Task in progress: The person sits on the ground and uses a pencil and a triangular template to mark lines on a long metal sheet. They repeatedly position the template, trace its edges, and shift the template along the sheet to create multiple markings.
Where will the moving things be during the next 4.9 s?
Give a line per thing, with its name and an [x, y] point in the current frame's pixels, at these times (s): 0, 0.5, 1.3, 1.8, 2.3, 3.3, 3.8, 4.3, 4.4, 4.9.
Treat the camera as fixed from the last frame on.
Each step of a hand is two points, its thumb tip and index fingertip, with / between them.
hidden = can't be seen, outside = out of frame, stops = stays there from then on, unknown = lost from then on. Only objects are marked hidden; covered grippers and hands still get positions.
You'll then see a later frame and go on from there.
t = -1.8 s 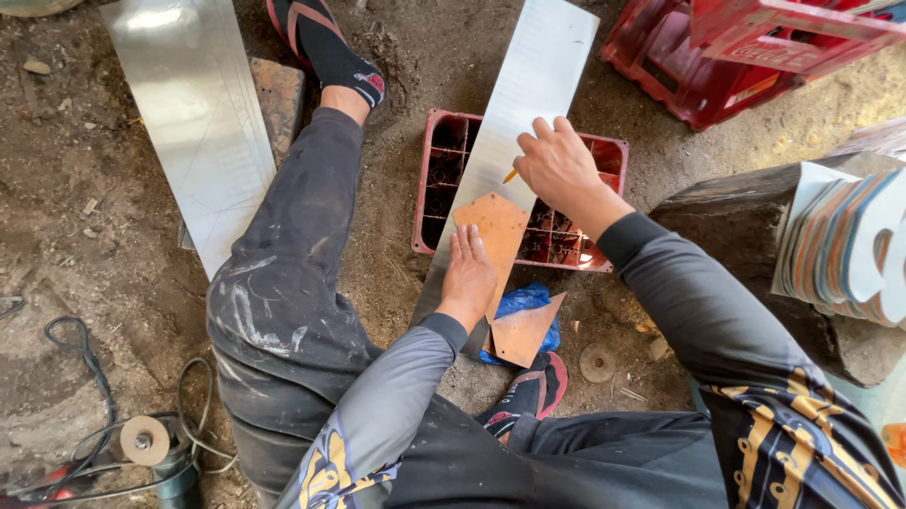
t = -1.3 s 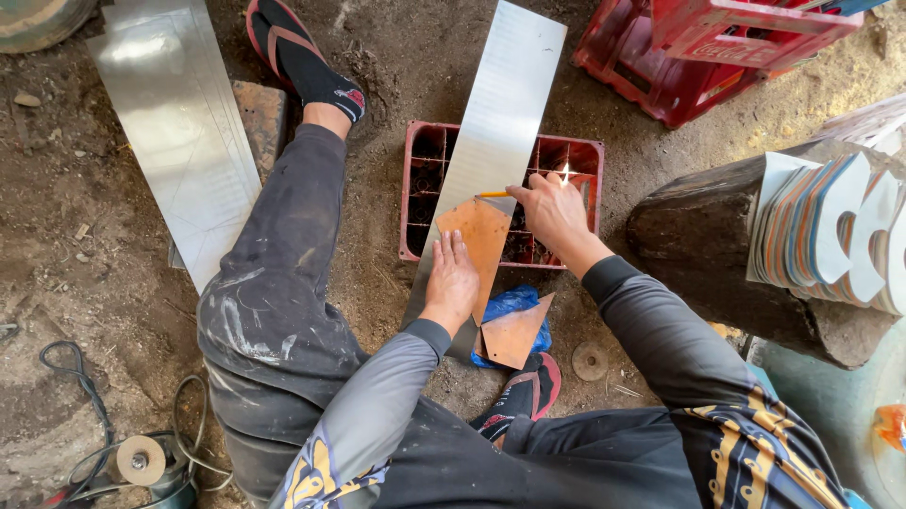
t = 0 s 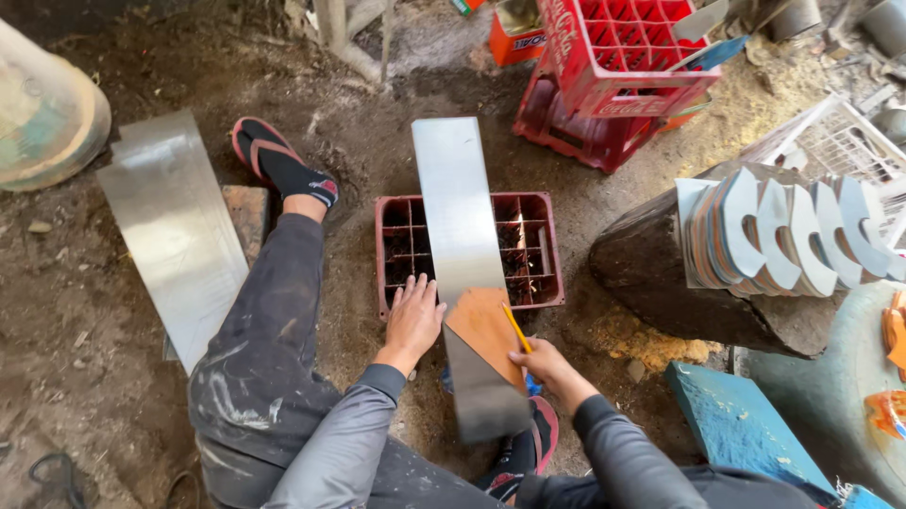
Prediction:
long narrow metal sheet: [469, 269] [496, 296] [496, 298] [490, 360] [520, 247] [440, 231] [459, 232] [450, 226] [440, 221] [430, 243]
yellow pencil: [518, 329] [583, 337] [607, 291] [705, 258] [874, 306] [531, 356] [543, 358] [564, 326] [562, 335] [598, 286]
orange kite-shaped template: [486, 328] [552, 347] [574, 308] [629, 232] [775, 244] [580, 339] stops
orange kite-shaped template: [500, 374] [500, 374] [500, 374] [500, 374] [500, 374] [500, 374] [516, 385] [540, 348] [533, 349] [529, 289]
left hand: [445, 304]/[433, 279] [503, 278]/[508, 246] [502, 254]/[468, 250] [449, 328]/[415, 331] [432, 267]/[415, 288] [409, 254]/[401, 257] [454, 331]/[403, 314] [439, 352]/[411, 346] [421, 341]/[408, 346] [278, 397]/[220, 362]
right hand: [508, 350]/[508, 351] [585, 351]/[588, 347] [613, 303]/[616, 298] [710, 258]/[706, 251] [827, 276]/[809, 286] [532, 368]/[544, 374] [525, 363]/[528, 370] [553, 344]/[565, 358] [550, 348]/[569, 361] [560, 290]/[561, 301]

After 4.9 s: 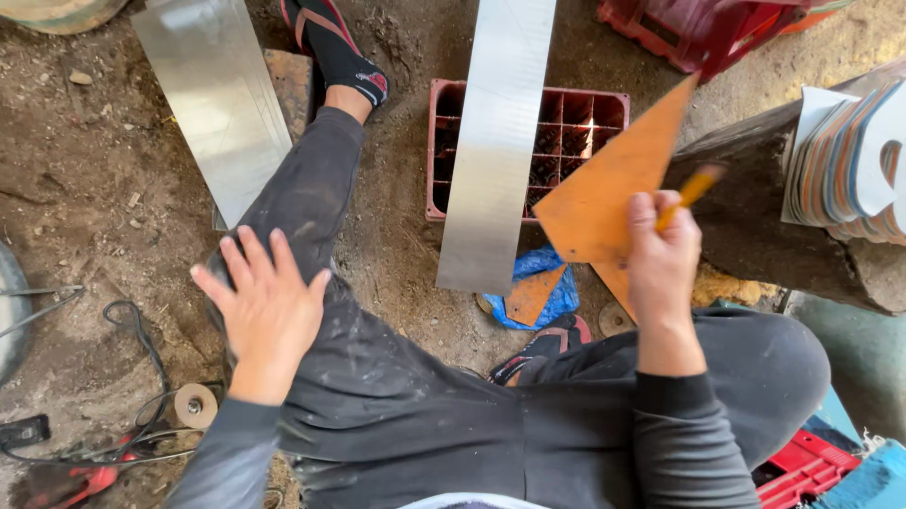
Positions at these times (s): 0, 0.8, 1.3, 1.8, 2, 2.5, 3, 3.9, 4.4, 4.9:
long narrow metal sheet: [500, 127] [495, 93] [493, 92] [494, 83] stops
yellow pencil: [687, 197] [498, 219] [478, 224] [484, 213] stops
orange kite-shaped template: [606, 191] [470, 240] [465, 235] [467, 221] stops
left hand: [327, 269]/[271, 227] [442, 247]/[441, 251] [454, 253]/[450, 251] [456, 246]/[446, 219] [456, 251]/[449, 220] [458, 248]/[450, 218] [456, 247]/[449, 217] [457, 248]/[451, 219] [453, 255]/[443, 232] [455, 254]/[450, 238]
right hand: [640, 197]/[636, 210] [494, 233]/[499, 230] [480, 240]/[491, 221] [485, 235]/[494, 209] [485, 234]/[492, 208] stops

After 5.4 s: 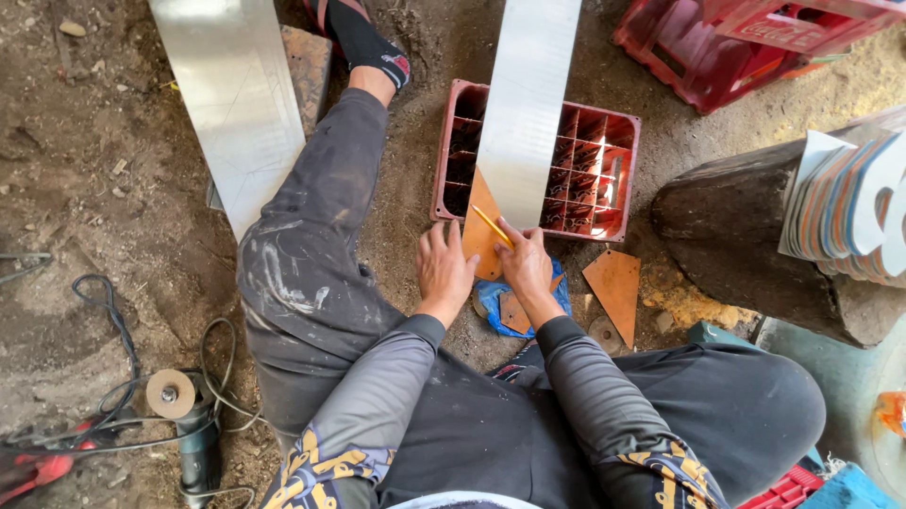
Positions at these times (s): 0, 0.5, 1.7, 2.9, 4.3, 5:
yellow pencil: [494, 226] [490, 226] [497, 179] [530, 277] [499, 301] [517, 303]
orange kite-shaped template: [481, 233] [489, 223] [499, 243] stops
left hand: [477, 260]/[454, 220] [481, 262]/[480, 201] stops
right hand: [499, 247]/[502, 219] [497, 249]/[499, 220] [515, 194]/[509, 180] [536, 309]/[539, 290] [508, 326]/[510, 315] [461, 319]/[463, 308]

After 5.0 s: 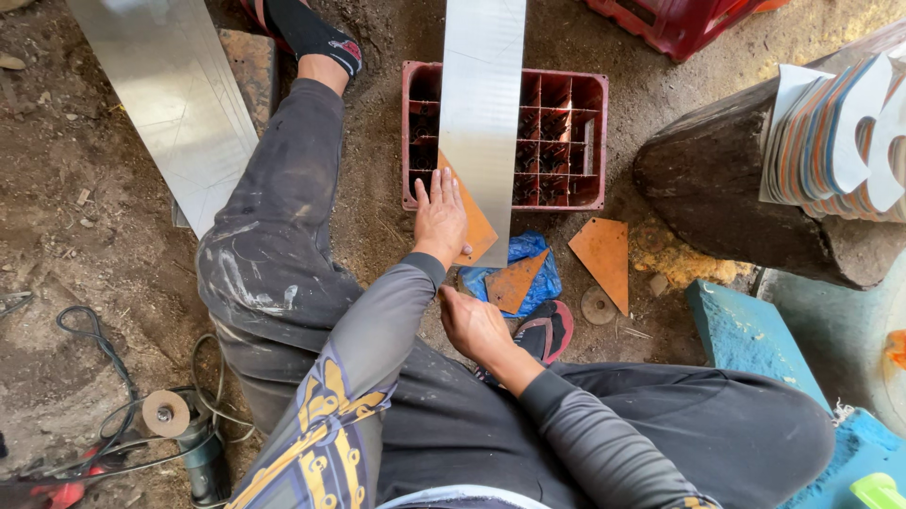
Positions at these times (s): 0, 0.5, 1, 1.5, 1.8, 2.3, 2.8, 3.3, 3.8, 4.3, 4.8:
yellow pencil: [503, 281] [516, 281] [470, 290] [502, 305] [646, 259] outside [871, 282] [583, 279] [575, 282] [636, 253] [527, 282]
orange kite-shaped template: [471, 223] [471, 223] [471, 223] [471, 223] [471, 223] [471, 223] [471, 223] [461, 230] [455, 233] [428, 223] [496, 280]
small brown triangular template: [512, 283] [512, 283] [512, 283] [512, 283] [512, 283] [512, 283] [512, 283] [512, 283] [538, 295] [589, 266] [607, 266]
blue plastic bag: [518, 264] [518, 264] [578, 256] [619, 271] [738, 282] outside [903, 256] [866, 260] stops
left hand: [466, 254]/[451, 175] [489, 231]/[469, 168] [530, 370]/[513, 357] [514, 352]/[501, 335] [509, 350]/[493, 333] [507, 340]/[493, 323] [496, 320]/[478, 309] [459, 248]/[413, 235] [451, 252]/[438, 249] [408, 225]/[401, 225] [478, 273]/[474, 267]
right hand: [444, 304]/[447, 294] [520, 301]/[529, 294] [492, 288]/[478, 270] [525, 300]/[516, 294] [635, 282]/[642, 262] outside [844, 269]/[851, 272] [574, 293]/[593, 305] [553, 289]/[563, 298] [615, 263]/[617, 272] [535, 301]/[539, 279]

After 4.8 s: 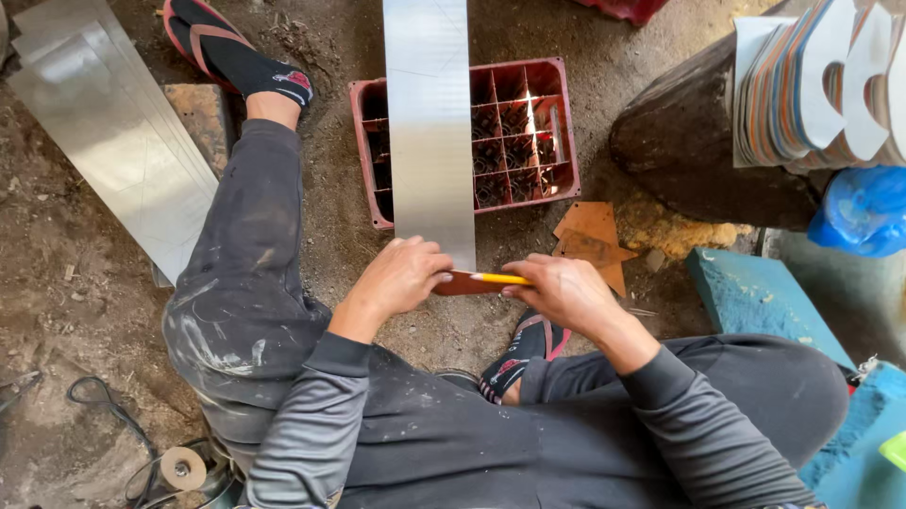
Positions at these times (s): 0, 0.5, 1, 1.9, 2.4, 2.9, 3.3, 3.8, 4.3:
yellow pencil: [501, 279] [535, 205] [474, 217] [458, 221] stops
orange kite-shaped template: [464, 284] [491, 191] [441, 198] [432, 194] stops
left hand: [450, 279]/[446, 272] [402, 240]/[389, 244] [402, 248]/[382, 234] [446, 251]/[420, 201] stops
right hand: [512, 297]/[514, 273] [522, 224]/[526, 223] [466, 231]/[476, 235] [452, 234]/[466, 236] [454, 238]/[468, 244] stops

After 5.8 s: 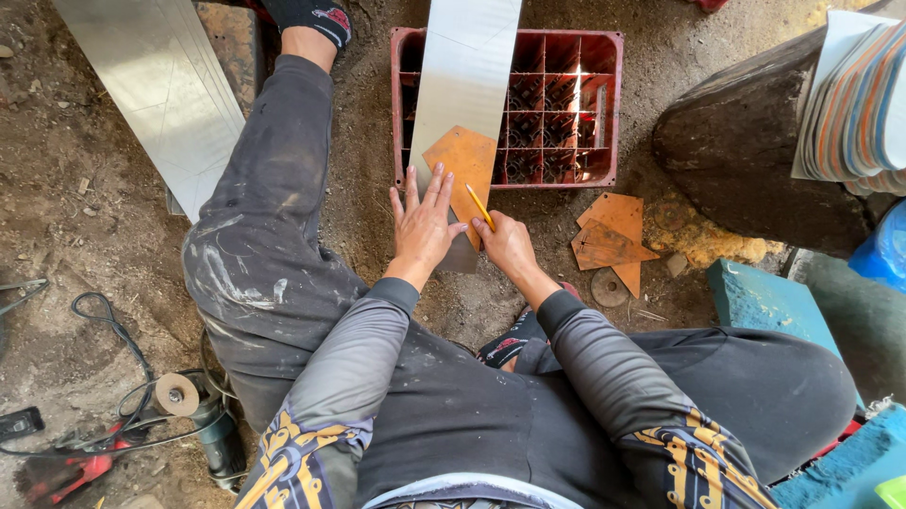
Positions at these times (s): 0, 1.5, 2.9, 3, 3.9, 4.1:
yellow pencil: [481, 208] [482, 208] [482, 112] [456, 112] [467, 71] [493, 85]
left hand: [465, 230]/[448, 172] [467, 222]/[449, 174] [458, 195]/[450, 165] stops
right hand: [476, 220]/[487, 228] [476, 219]/[483, 229] [465, 111]/[465, 118] [445, 111]/[450, 121] [458, 78]/[467, 85] [482, 81]/[485, 89]

